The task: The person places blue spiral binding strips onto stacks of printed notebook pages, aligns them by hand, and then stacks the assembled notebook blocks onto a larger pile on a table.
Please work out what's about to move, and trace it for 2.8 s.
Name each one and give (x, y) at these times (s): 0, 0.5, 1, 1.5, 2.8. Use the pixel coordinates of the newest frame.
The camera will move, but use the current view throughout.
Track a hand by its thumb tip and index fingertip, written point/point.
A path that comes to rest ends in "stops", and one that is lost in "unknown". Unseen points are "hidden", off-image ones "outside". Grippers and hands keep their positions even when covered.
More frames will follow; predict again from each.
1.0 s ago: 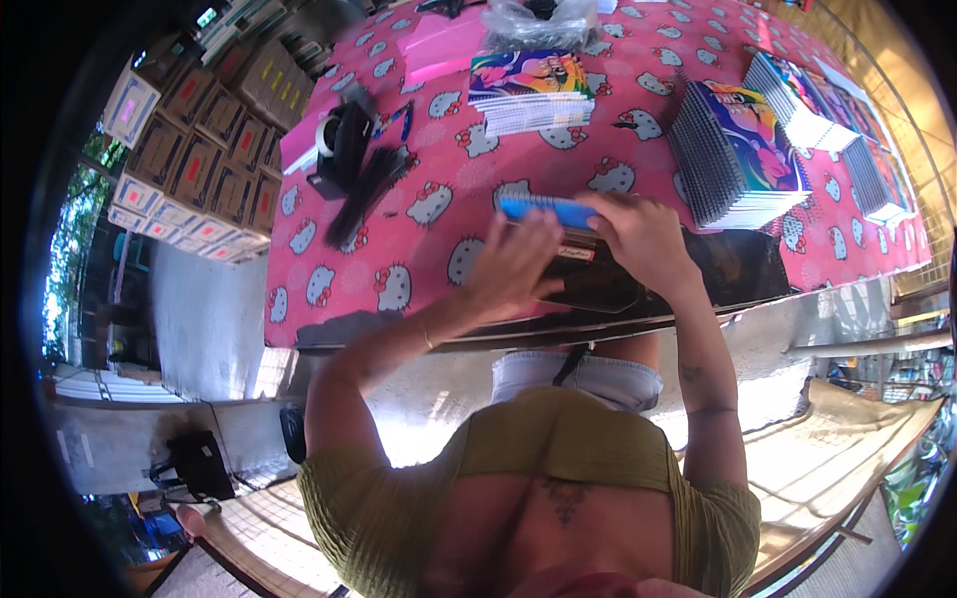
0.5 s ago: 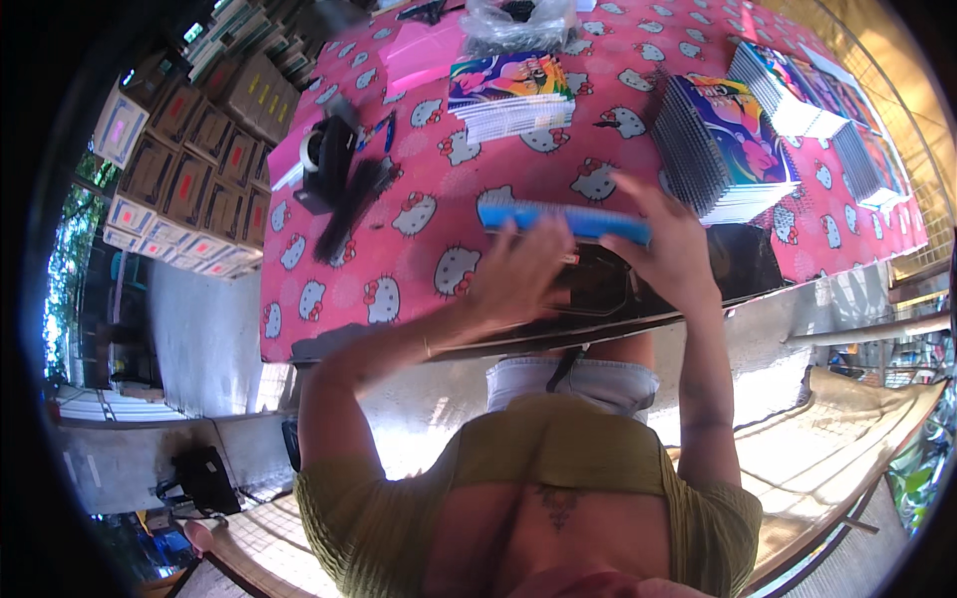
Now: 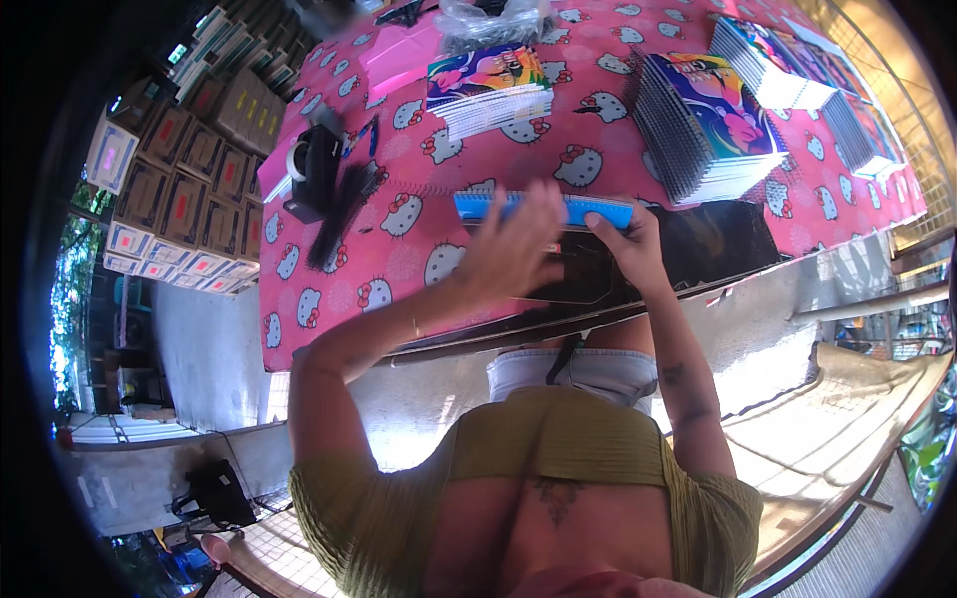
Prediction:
spiral notebook with blue and colorful illustrated cover: (559, 211) (528, 211) (519, 212) (530, 214) (713, 101)
left hand: (556, 255)/(549, 184) (582, 252)/(570, 176) (600, 262)/(592, 191) (598, 215)/(594, 204) (603, 93)/(614, 70)
right hand: (586, 220)/(584, 207) (581, 226)/(577, 215) (583, 232)/(580, 219) (618, 213)/(612, 208) (804, 185)/(813, 170)

